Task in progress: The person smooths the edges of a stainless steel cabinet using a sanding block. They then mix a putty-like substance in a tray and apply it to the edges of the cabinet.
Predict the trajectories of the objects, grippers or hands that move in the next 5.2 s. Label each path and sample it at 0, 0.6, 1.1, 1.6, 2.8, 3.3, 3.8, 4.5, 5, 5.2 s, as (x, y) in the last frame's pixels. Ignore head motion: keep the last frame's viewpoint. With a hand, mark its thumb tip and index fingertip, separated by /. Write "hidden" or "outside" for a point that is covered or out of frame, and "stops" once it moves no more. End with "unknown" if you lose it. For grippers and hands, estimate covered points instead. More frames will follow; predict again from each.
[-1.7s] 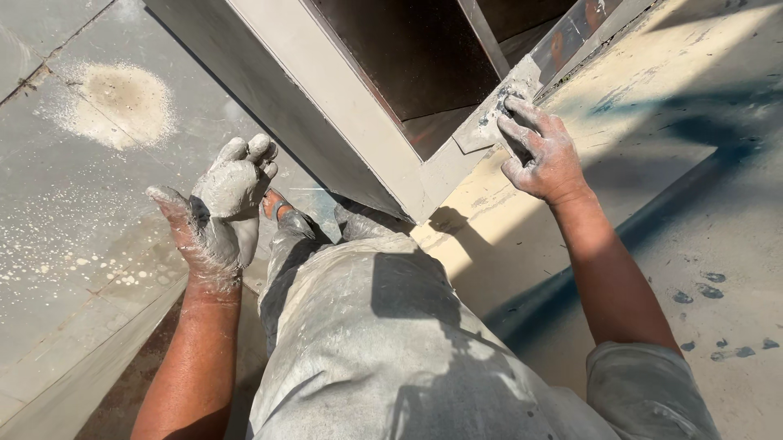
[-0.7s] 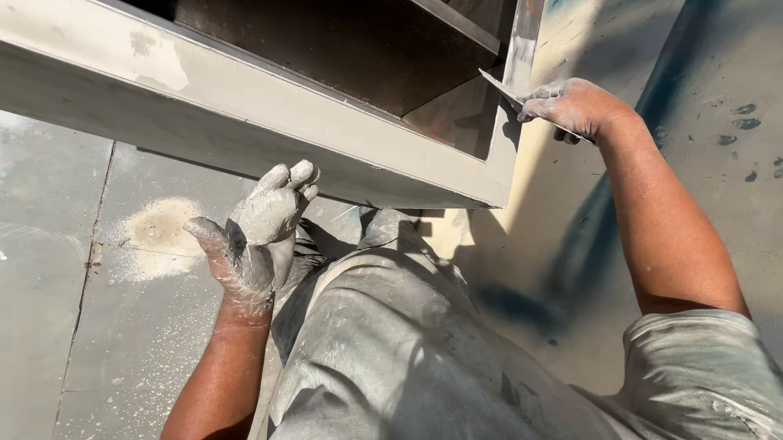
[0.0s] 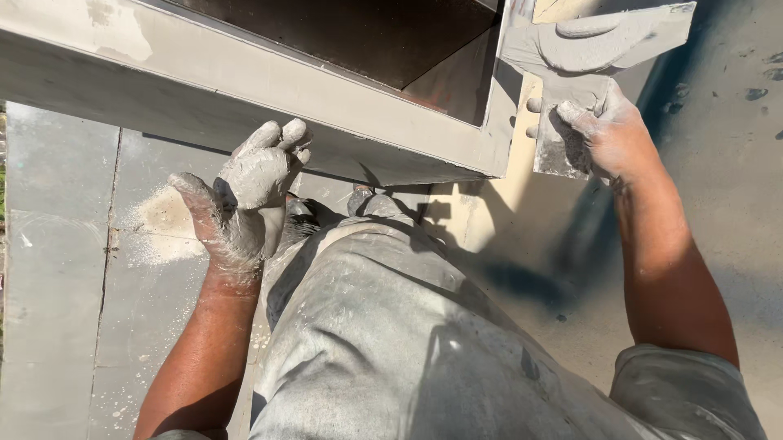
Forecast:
wide metal putty scraper: (587, 61) (287, 45) (266, 77) (493, 38) hidden (465, 114) (379, 119) outside outside hidden
lump of grey putty: (257, 177) (210, 245) (299, 293) (327, 311) (418, 265) (360, 332) (254, 308) outside outside hidden
left hand: (164, 175)/(268, 135) (120, 301)/(190, 199) (267, 363)/(263, 263) (309, 373)/(288, 281) (413, 320)/(378, 246) (345, 380)/(331, 303) (210, 367)/(226, 266) outside outside unknown
right hand: (564, 120)/(560, 101) (319, 103)/(337, 83) (315, 71)/(301, 36) (519, 76)/(485, 66) unknown

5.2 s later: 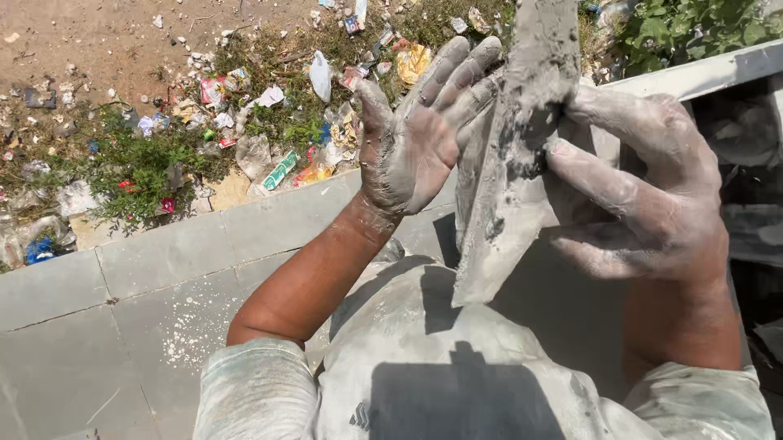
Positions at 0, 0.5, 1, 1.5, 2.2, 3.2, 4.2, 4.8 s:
wide metal putty scraper: (520, 159) (542, 187) (584, 52) (721, 188) (616, 152) (684, 133) (751, 80) (610, 140)
lump of grey putty: (480, 159) (564, 143) outside (470, 37) (476, 86) (494, 72) (425, 63) (426, 36)
left hand: (371, 101)/(456, 68) (532, 107)/(594, 105) outside (446, 8)/(480, 23) (461, 49)/(489, 78) (481, 30)/(500, 68) (409, 16)/(439, 63) outside/(449, 36)
right hand: (547, 224)/(548, 160) (557, 245)/(569, 198) (555, 101)/(582, 48) (688, 236)/(685, 176) (623, 210)/(623, 158) (689, 178)/(683, 133) (751, 84)/(744, 96) (616, 149)/(607, 163)

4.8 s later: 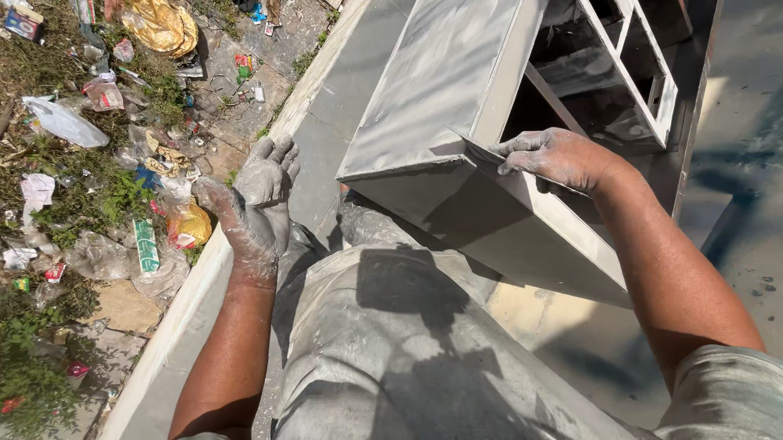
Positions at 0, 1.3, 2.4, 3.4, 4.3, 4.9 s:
wide metal putty scraper: (487, 155) (511, 194) (541, 272) (583, 276) (472, 127) (583, 232)
lump of grey putty: (259, 182) (363, 138) (431, 92) (554, 178) (395, 356) (500, 308)
left hand: (202, 183)/(267, 141) (342, 95)/(372, 117) (429, 39)/(442, 66) (559, 146)/(556, 162) (384, 406)/(362, 321) (490, 344)/(481, 274)
right hand: (503, 175)/(493, 170) (480, 238)/(501, 210) (524, 297)/(544, 268) (559, 305)/(579, 286) (506, 150)/(479, 121) (613, 257)/(585, 236)

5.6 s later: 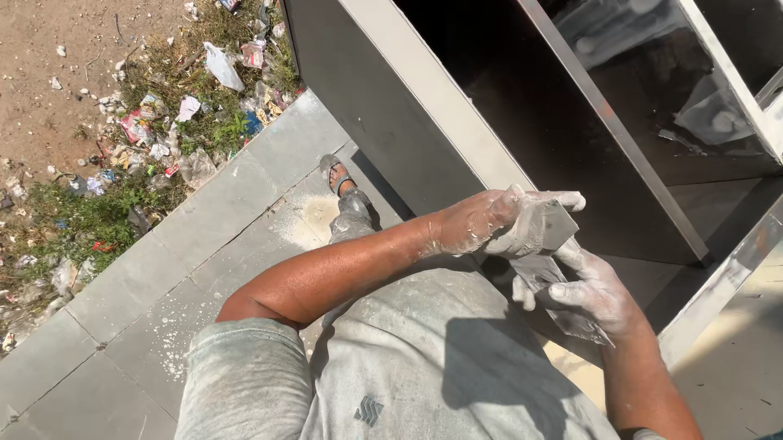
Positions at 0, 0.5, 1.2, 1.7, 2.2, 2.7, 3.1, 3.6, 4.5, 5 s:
wide metal putty scraper: (541, 251) (597, 109) (629, 327) (501, 113) outside outside outside (130, 36) outside outside
lump of grey putty: (520, 230) (540, 131) (339, 77) (179, 133) (142, 90) outside (143, 121) (155, 90) (230, 137) (211, 118)
left hand: (507, 197)/(567, 195) (461, 39)/(576, 26) (282, 24)/(311, 12) (75, 115)/(152, 57) (46, 69)/(127, 30) outside (57, 100)/(148, 85) (84, 76)/(126, 65) (180, 108)/(230, 104) (157, 95)/(210, 88)
right hand: (563, 291)/(530, 245) (583, 151)/(590, 66) (690, 362)/(654, 312) (540, 129)/(506, 100) outside outside outside (190, 70)/(171, 38) outside (444, 3)/outside

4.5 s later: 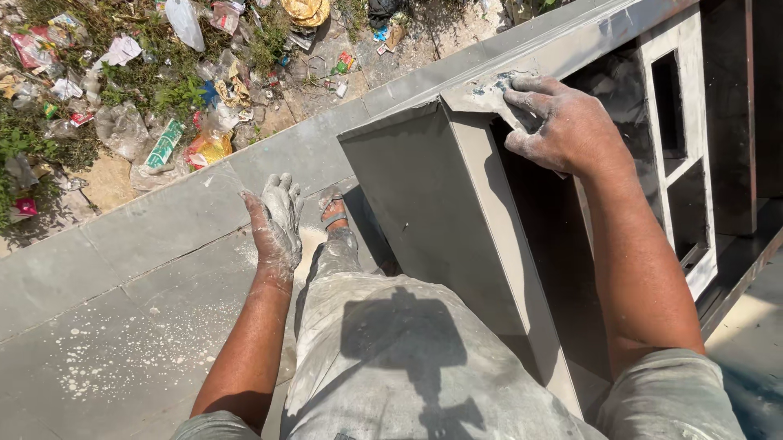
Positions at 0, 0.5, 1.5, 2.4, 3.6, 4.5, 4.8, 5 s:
wide metal putty scraper: (489, 98) (534, 191) (513, 154) outside (640, 363) outside outside outside
lump of grey putty: (281, 220) (267, 199) (294, 389) hidden hidden hidden hidden hidden
left hand: (244, 192)/(278, 174) (223, 177)/(263, 156) (253, 392)/(277, 341) outside outside/(763, 403) outside outside outside
right hand: (512, 145)/(510, 97) (560, 224)/(536, 180) (546, 198)/(542, 177) outside (638, 375)/(631, 362) outside/(782, 252) outside outside

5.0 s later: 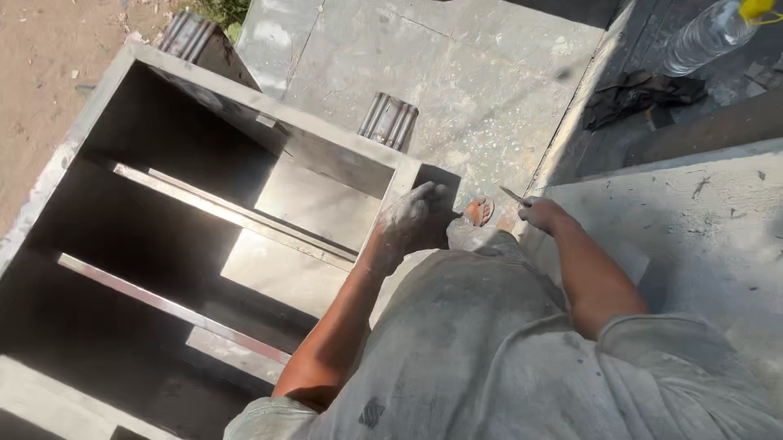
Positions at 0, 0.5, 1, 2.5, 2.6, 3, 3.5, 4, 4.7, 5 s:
wide metal putty scraper: (515, 198) (578, 43) (645, 88) outside outside hidden outside outside outside outside
left hand: (415, 213)/(432, 194) outside outside outside outside outside outside unknown
right hand: (513, 215)/(515, 200) (581, 60)/(585, 49) (640, 77)/(635, 103) outside outside unknown

